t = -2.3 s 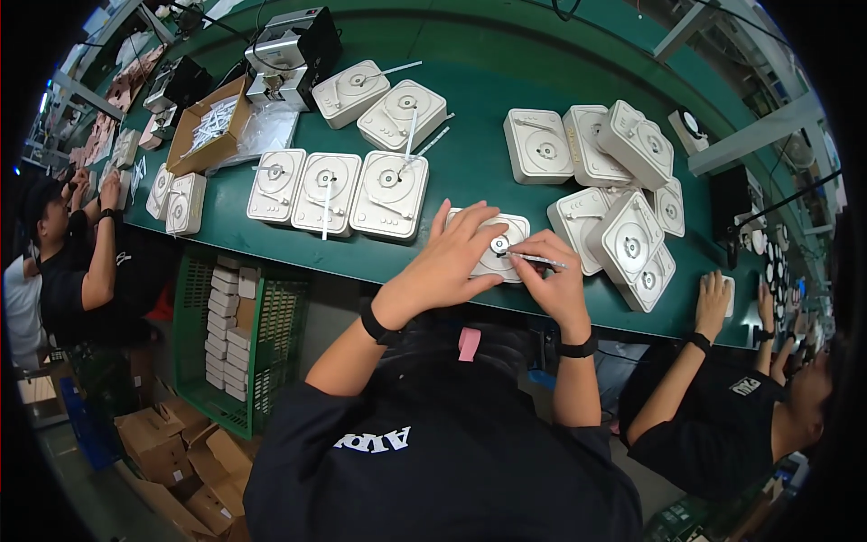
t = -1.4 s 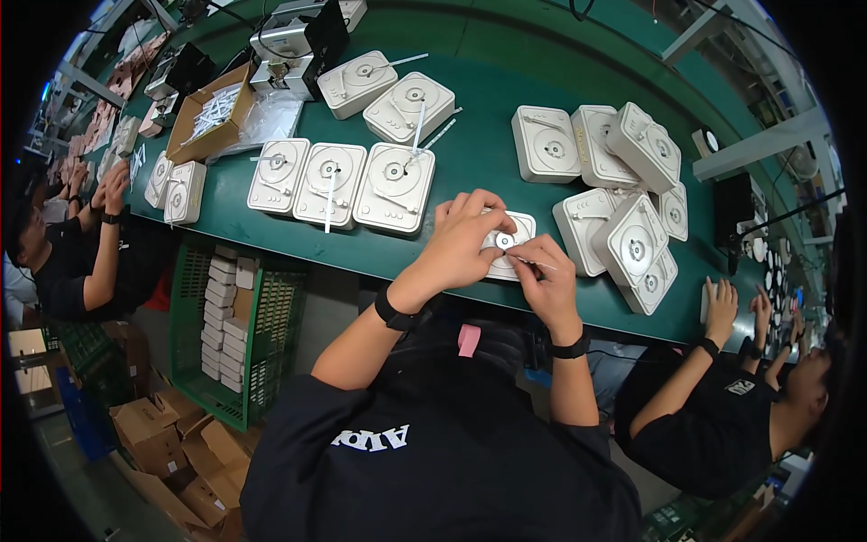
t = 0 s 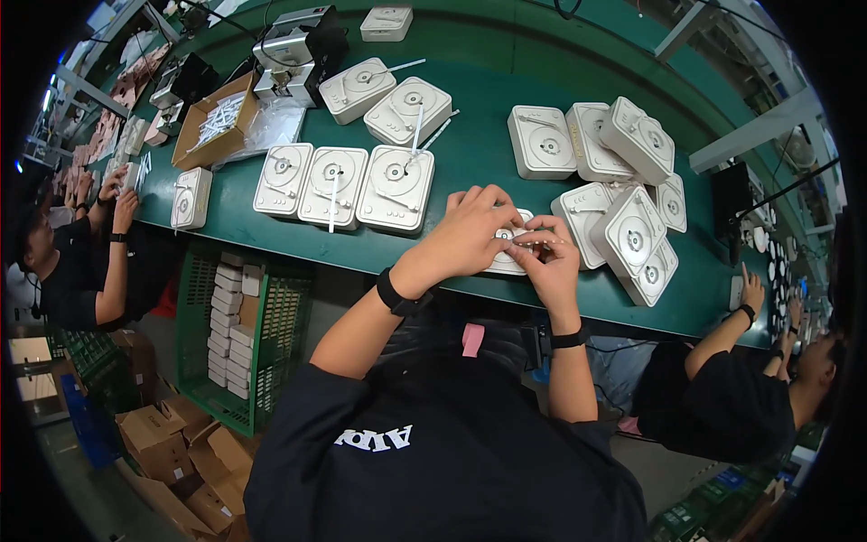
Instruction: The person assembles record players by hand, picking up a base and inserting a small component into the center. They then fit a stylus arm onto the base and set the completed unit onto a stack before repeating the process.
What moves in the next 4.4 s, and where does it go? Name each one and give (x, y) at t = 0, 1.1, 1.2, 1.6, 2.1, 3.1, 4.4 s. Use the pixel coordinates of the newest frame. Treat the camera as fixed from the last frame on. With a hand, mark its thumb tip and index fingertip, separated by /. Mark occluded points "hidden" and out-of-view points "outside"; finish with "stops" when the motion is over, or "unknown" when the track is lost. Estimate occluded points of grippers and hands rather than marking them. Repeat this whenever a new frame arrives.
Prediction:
left hand: (500, 245)/(517, 227) (494, 243)/(498, 230) (489, 241)/(492, 231) (480, 245)/(483, 230) (494, 251)/(498, 230) (488, 244)/(503, 228) (485, 231)/(485, 225)

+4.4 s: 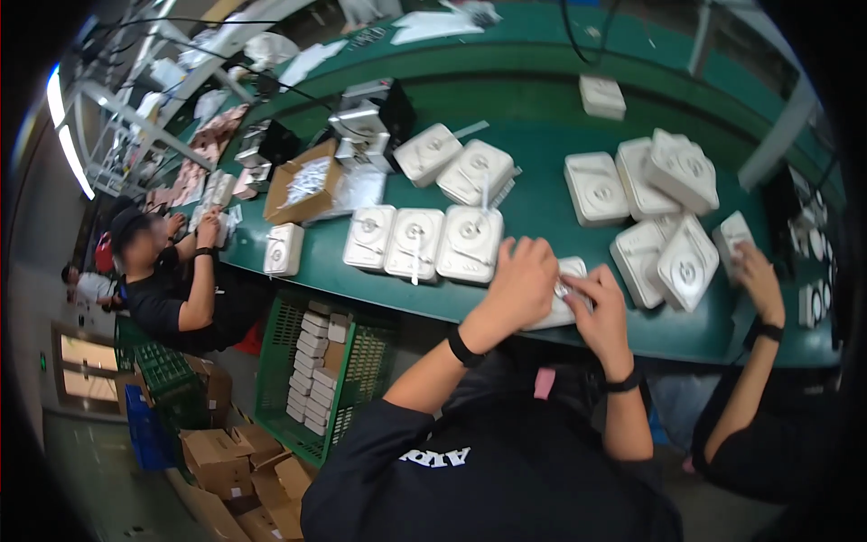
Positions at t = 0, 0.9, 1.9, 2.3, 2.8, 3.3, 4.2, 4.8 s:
white miniature record player: (557, 291) (553, 291) (552, 291) (559, 296) (546, 300) stops
left hand: (551, 279)/(550, 274) (544, 286)/(545, 281) (543, 297)/(543, 294) (540, 292)/(549, 286) (541, 290)/(545, 286) (539, 294)/(536, 287) (540, 288)/(551, 286) (553, 297)/(551, 291)

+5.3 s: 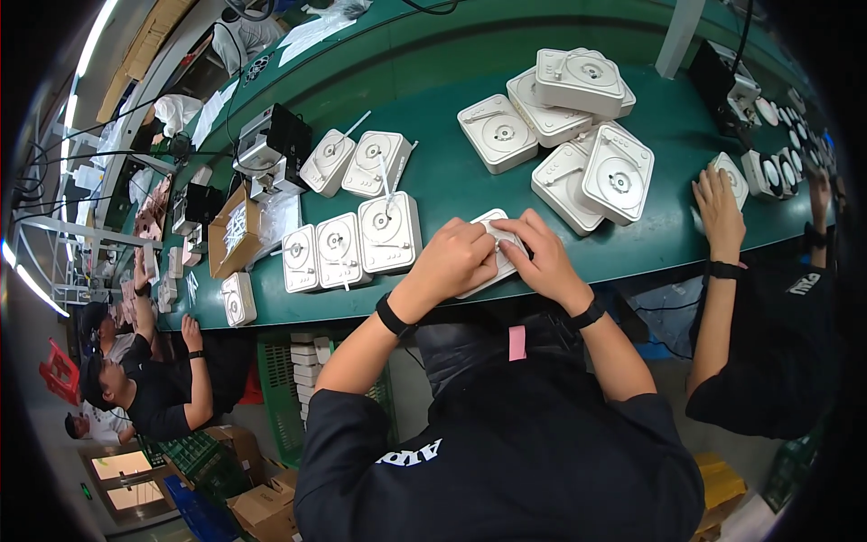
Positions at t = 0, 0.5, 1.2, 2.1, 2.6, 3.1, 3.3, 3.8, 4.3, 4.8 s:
white miniature record player: (492, 255) (491, 260) (485, 261) (528, 275) (536, 271) (597, 229) (633, 205) (695, 134) (670, 126) (666, 127)
white miniature record player: (387, 232) (387, 232) (387, 232) (387, 232) (387, 232) (387, 232) (387, 232) (392, 230) (439, 235) (470, 251)
left hand: (490, 255)/(483, 255) (492, 256)/(490, 249) (486, 255)/(491, 230) (282, 363)/(445, 498) (235, 334)/(368, 350) (286, 385)/(454, 269) (222, 386)/(289, 269) (432, 264)/(401, 231) (470, 279)/(454, 253) (485, 289)/(460, 250)
right hand: (504, 245)/(497, 224) (505, 246)/(498, 223) (506, 244)/(499, 225) (537, 311)/(545, 238) (544, 310)/(553, 238) (579, 289)/(626, 199) (611, 252)/(665, 186) (676, 148)/(724, 151) (664, 144)/(696, 143) (673, 135)/(690, 125)

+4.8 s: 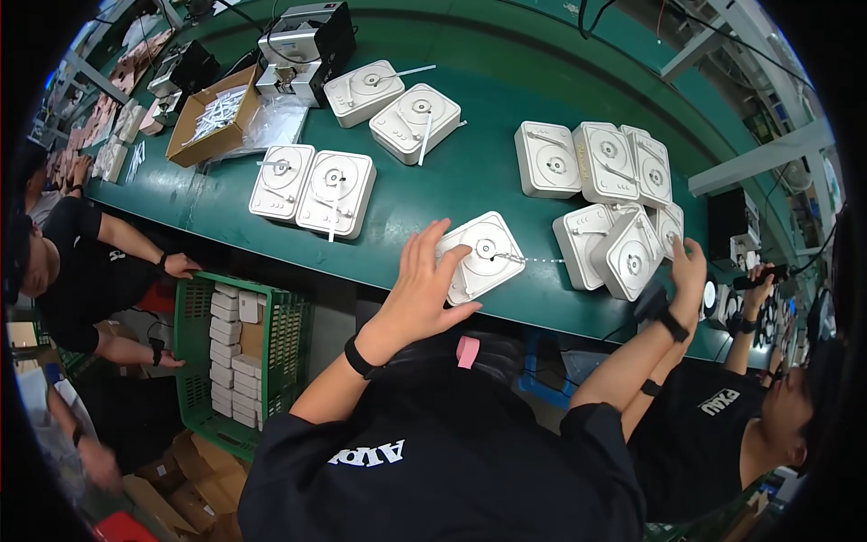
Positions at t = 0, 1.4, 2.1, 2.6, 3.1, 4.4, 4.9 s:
white miniature record player: (477, 256) (494, 246) (503, 249) (500, 253) (486, 259) (505, 258) (509, 249)
left hand: (469, 297)/(466, 251) (508, 277)/(498, 226) (513, 277)/(503, 225) (507, 283)/(496, 231) (488, 274)/(495, 229) (503, 268)/(508, 231) (522, 255)/(522, 232)
right hand: (673, 239)/(688, 238) (515, 267)/(505, 260) (519, 260)/(517, 254) (510, 266)/(508, 258) (507, 264)/(510, 256) (516, 262)/(516, 256) (524, 243)/(523, 239)

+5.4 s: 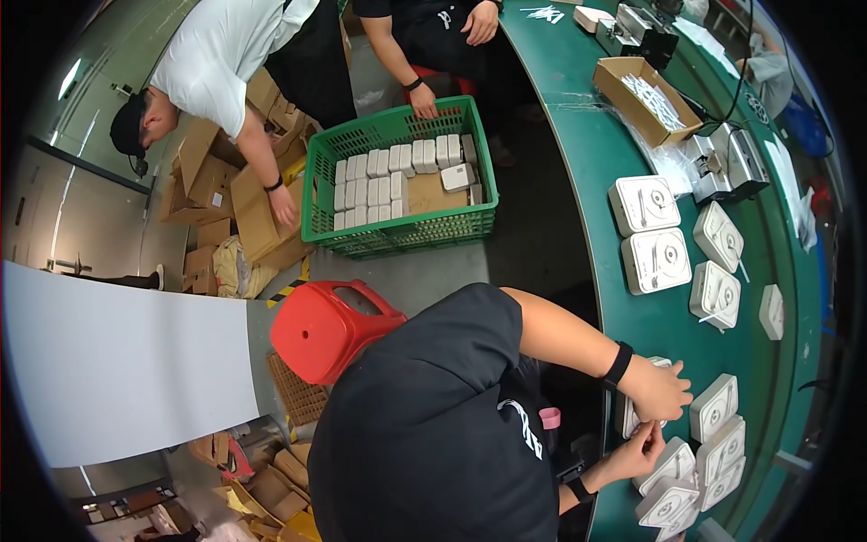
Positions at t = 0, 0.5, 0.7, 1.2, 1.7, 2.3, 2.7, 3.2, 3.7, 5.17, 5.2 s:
left hand: (651, 422)/(659, 413) (654, 416)/(657, 411) (653, 415)/(660, 408) (648, 411)/(648, 407) (648, 386)/(649, 386) (642, 388)/(646, 390) (644, 389)/(650, 389) (642, 392)/(649, 388) (626, 392)/(635, 390) (633, 379)/(638, 387) (635, 378)/(638, 387)
right hand: (655, 420)/(658, 418) (654, 419)/(661, 415) (655, 418)/(661, 412) (650, 419)/(656, 412) (640, 411)/(649, 404) (637, 409)/(649, 405) (640, 412)/(652, 406) (639, 409)/(651, 403) (636, 410)/(645, 405) (638, 410)/(655, 405) (638, 410)/(655, 405)

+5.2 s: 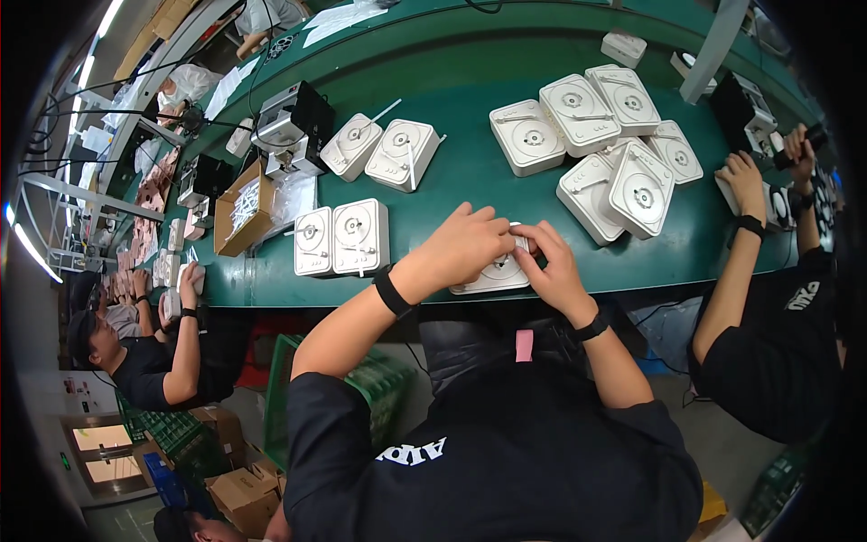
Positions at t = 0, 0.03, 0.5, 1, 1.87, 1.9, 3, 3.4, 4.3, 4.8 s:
white miniature record player: (493, 263) (494, 263) (500, 258) (502, 259) (490, 262) (491, 261) (620, 298) (682, 260) (666, 228) (666, 228)
white miniature record player: (359, 236) (359, 236) (359, 236) (359, 236) (359, 236) (359, 236) (363, 230) (365, 235) (496, 255) (494, 254)
left hand: (483, 257)/(490, 253) (482, 255)/(491, 252) (494, 264)/(493, 262) (495, 266)/(491, 262) (494, 261)/(496, 233) (495, 262)/(497, 234) (390, 248)/(365, 222) (392, 262)/(368, 237) (482, 299)/(471, 245) (485, 298)/(466, 246)
right hand: (518, 252)/(512, 230) (518, 251)/(512, 230) (517, 253)/(512, 231) (516, 253)/(511, 233) (516, 255)/(512, 232) (516, 254)/(512, 232) (604, 334)/(650, 281) (664, 272)/(714, 271) (562, 287)/(559, 263) (519, 256)/(518, 252)

